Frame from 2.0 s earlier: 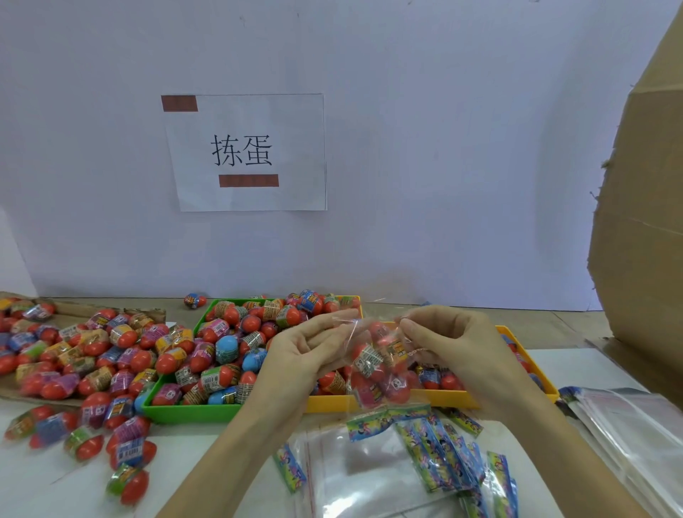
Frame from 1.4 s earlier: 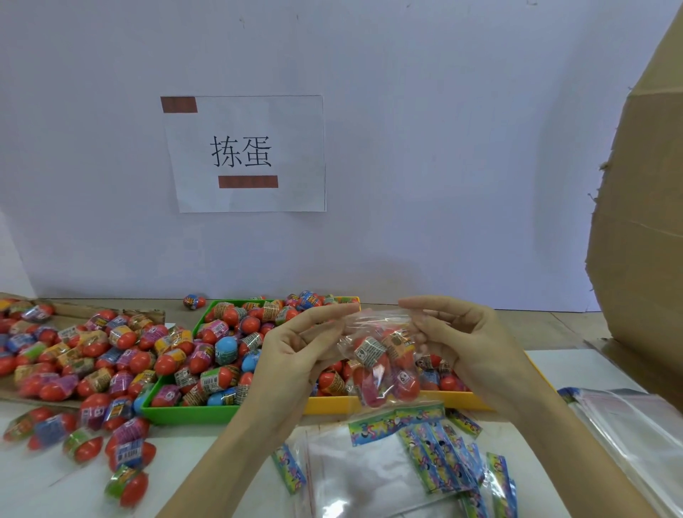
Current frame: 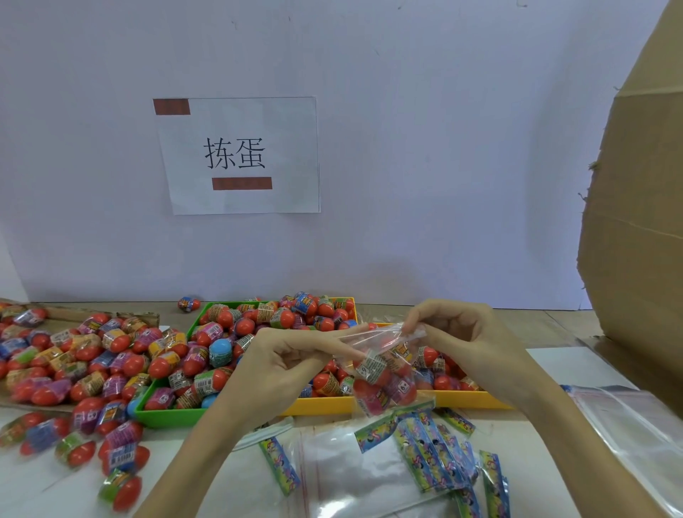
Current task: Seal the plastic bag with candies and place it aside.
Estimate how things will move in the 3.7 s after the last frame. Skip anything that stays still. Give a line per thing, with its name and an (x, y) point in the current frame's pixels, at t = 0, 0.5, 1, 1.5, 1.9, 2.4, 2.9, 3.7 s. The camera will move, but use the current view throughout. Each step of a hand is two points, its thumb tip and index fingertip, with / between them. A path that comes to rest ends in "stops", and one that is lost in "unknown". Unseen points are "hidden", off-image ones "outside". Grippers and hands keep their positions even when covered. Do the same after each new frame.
clear plastic bag filled with egg candies: (386, 374) (378, 375) (373, 375) (379, 368) (377, 358) (373, 365) (370, 364) (391, 322)
left hand: (325, 351)/(357, 350) (322, 352)/(355, 354) (322, 350)/(351, 352) (338, 352)/(353, 336) (357, 335)/(331, 280) (339, 320)/(366, 326) (335, 318)/(360, 316) (394, 373)/(386, 313)
right hand: (410, 322)/(401, 325) (415, 332)/(403, 337) (400, 339)/(397, 335) (399, 329)/(391, 308) (393, 329)/(394, 333) (399, 312)/(389, 331) (398, 317)/(393, 336) (401, 320)/(391, 306)

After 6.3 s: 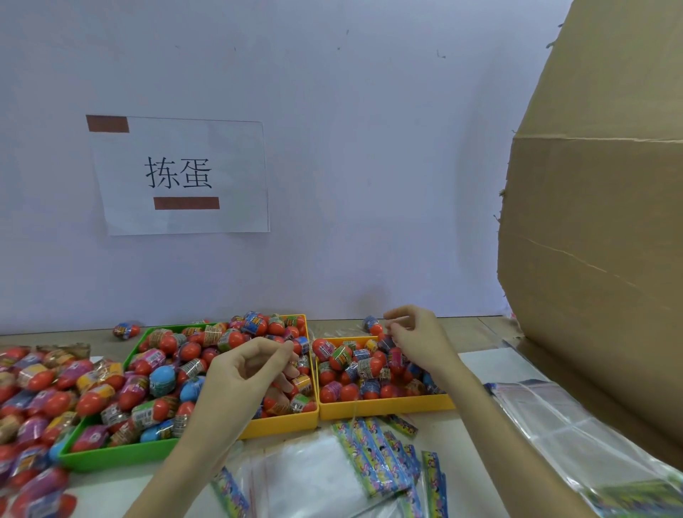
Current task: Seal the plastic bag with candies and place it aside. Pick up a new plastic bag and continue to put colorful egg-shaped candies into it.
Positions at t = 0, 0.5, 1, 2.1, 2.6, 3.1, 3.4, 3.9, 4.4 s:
clear plastic bag with colorful header: (315, 472) (315, 472) (322, 486) (303, 476) (316, 350) (318, 399) (311, 400) (341, 394) (362, 357)
right hand: (394, 324)/(385, 316) (371, 345)/(361, 340) (367, 350)/(358, 349) (335, 435)/(336, 426) (368, 343)/(370, 351) (337, 355)/(336, 317) (342, 360)/(322, 360) (346, 352)/(341, 360) (387, 322)/(380, 323)

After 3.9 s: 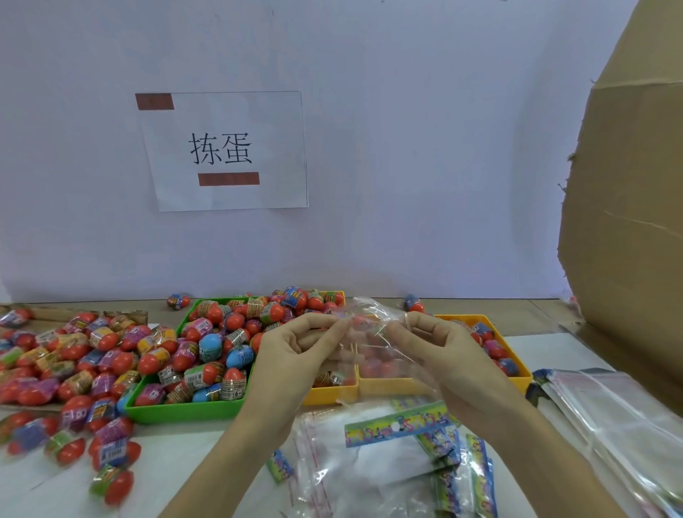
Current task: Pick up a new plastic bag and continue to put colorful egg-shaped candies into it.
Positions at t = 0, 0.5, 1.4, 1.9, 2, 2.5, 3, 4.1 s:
clear plastic bag with colorful header: (384, 368) (407, 333) (354, 367) (353, 380) (351, 379) (358, 369) (368, 347) (362, 380)
left hand: (347, 324)/(352, 320) (363, 353)/(366, 353) (343, 331)/(356, 324) (362, 348)/(366, 352) (365, 347)/(361, 356) (371, 357)/(360, 361) (360, 348)/(345, 345) (373, 371)/(378, 362)
right hand: (388, 327)/(382, 336) (432, 298)/(424, 300) (392, 324)/(372, 301) (373, 340)/(372, 328) (373, 338)/(374, 329) (380, 336)/(371, 324) (415, 313)/(392, 356) (380, 344)/(377, 343)

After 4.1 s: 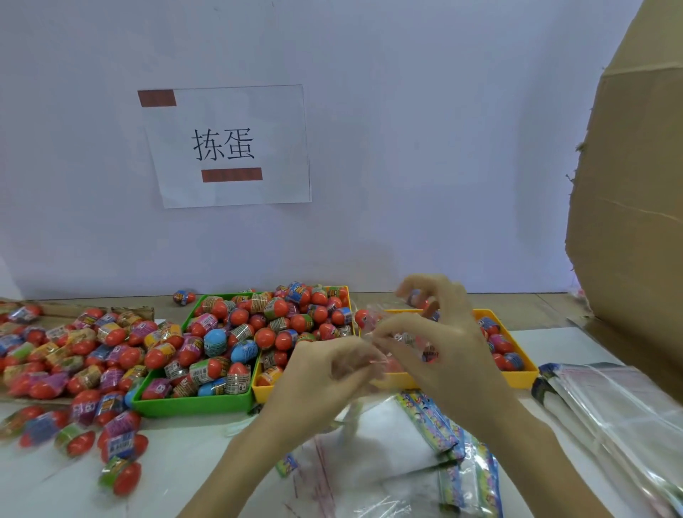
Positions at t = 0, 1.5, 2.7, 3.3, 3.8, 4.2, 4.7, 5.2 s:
clear plastic bag with colorful header: (365, 374) (364, 375) (344, 381) (346, 388) (352, 381) (354, 370) (350, 378) (340, 345)
red egg candy with pink wrapper: hidden hidden (387, 305) (368, 320) (366, 344) (362, 362) (357, 386) (348, 356)
left hand: (376, 365)/(381, 356) (386, 377)/(383, 364) (372, 365)/(372, 361) (375, 371)/(375, 363) (388, 366)/(380, 337) (366, 334)/(377, 334) (360, 329)/(368, 336) (347, 331)/(351, 327)
right hand: (383, 338)/(380, 337) (400, 321)/(390, 330) (388, 317)/(392, 289) (382, 326)/(374, 310) (376, 341)/(370, 324) (373, 339)/(361, 318) (387, 326)/(372, 316) (441, 300)/(432, 280)

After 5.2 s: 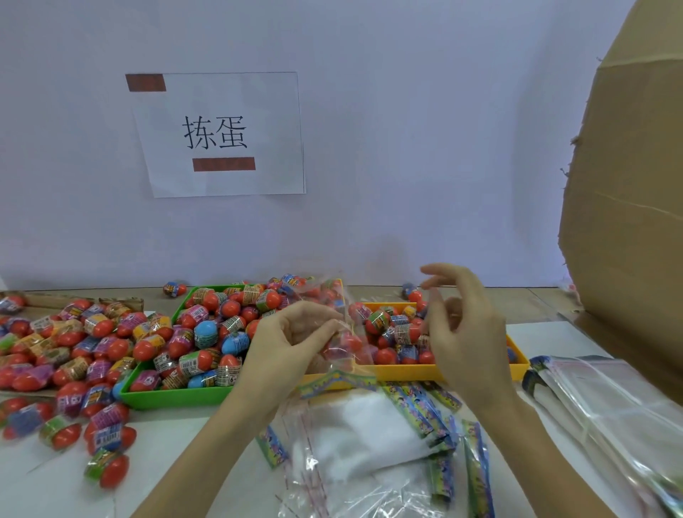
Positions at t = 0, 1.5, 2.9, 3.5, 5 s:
clear plastic bag with colorful header: (333, 336) (367, 363) (365, 376) (338, 386) (353, 374)
red egg candy with pink wrapper: (340, 348) (371, 385) (378, 397) (344, 402) (360, 397)
red egg candy with green wrapper: hidden (371, 323) (352, 384) (323, 378) (335, 373)
left hand: (340, 323)/(343, 319) (374, 353)/(373, 331) (369, 352)/(375, 342) (350, 333)/(352, 347) (348, 318)/(352, 338)
right hand: (435, 292)/(426, 272) (377, 330)/(368, 304) (365, 338)/(365, 373) (343, 382)/(357, 293) (363, 342)/(372, 267)

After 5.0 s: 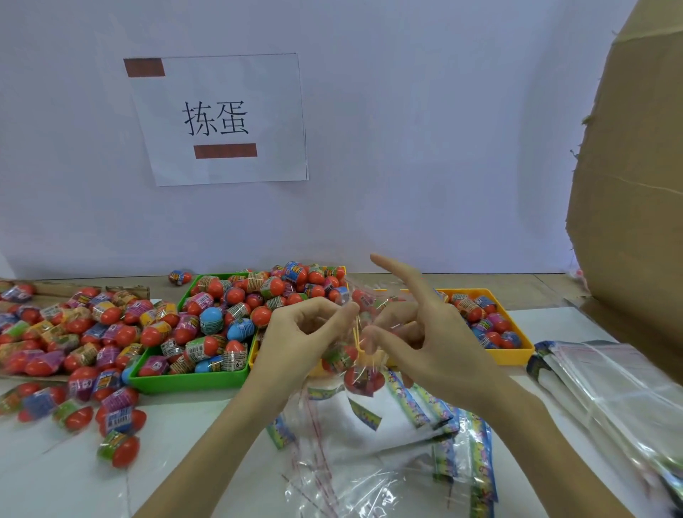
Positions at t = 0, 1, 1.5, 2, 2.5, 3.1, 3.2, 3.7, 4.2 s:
clear plastic bag with colorful header: (357, 358) (367, 343) (368, 350) (373, 353) (375, 349) (375, 349) (374, 348) (363, 353) (348, 360)
red egg candy with pink wrapper: (364, 380) (375, 365) (376, 374) (383, 377) (385, 372) (391, 371) (392, 374) (375, 375) (359, 391)
red egg candy with green wrapper: (339, 358) (347, 350) (353, 357) (359, 360) (362, 354) (362, 364) (360, 368) (340, 364) (330, 379)
red egg candy with brown wrapper: hidden hidden (425, 281) (373, 300) (376, 307) (369, 339) (370, 342) (355, 345) (347, 355)
left hand: (352, 303)/(356, 323) (349, 311)/(367, 313) (353, 320)/(371, 322) (362, 324)/(378, 315) (361, 317)/(374, 312) (365, 316)/(379, 308) (366, 316)/(380, 309) (356, 313)/(372, 308) (355, 304)/(364, 297)
right hand: (367, 327)/(376, 251) (398, 323)/(376, 295) (416, 285)/(416, 268) (383, 308)/(378, 290) (374, 317)/(371, 300) (373, 317)/(370, 318) (374, 318)/(370, 323) (367, 326)/(363, 293) (370, 322)/(362, 279)

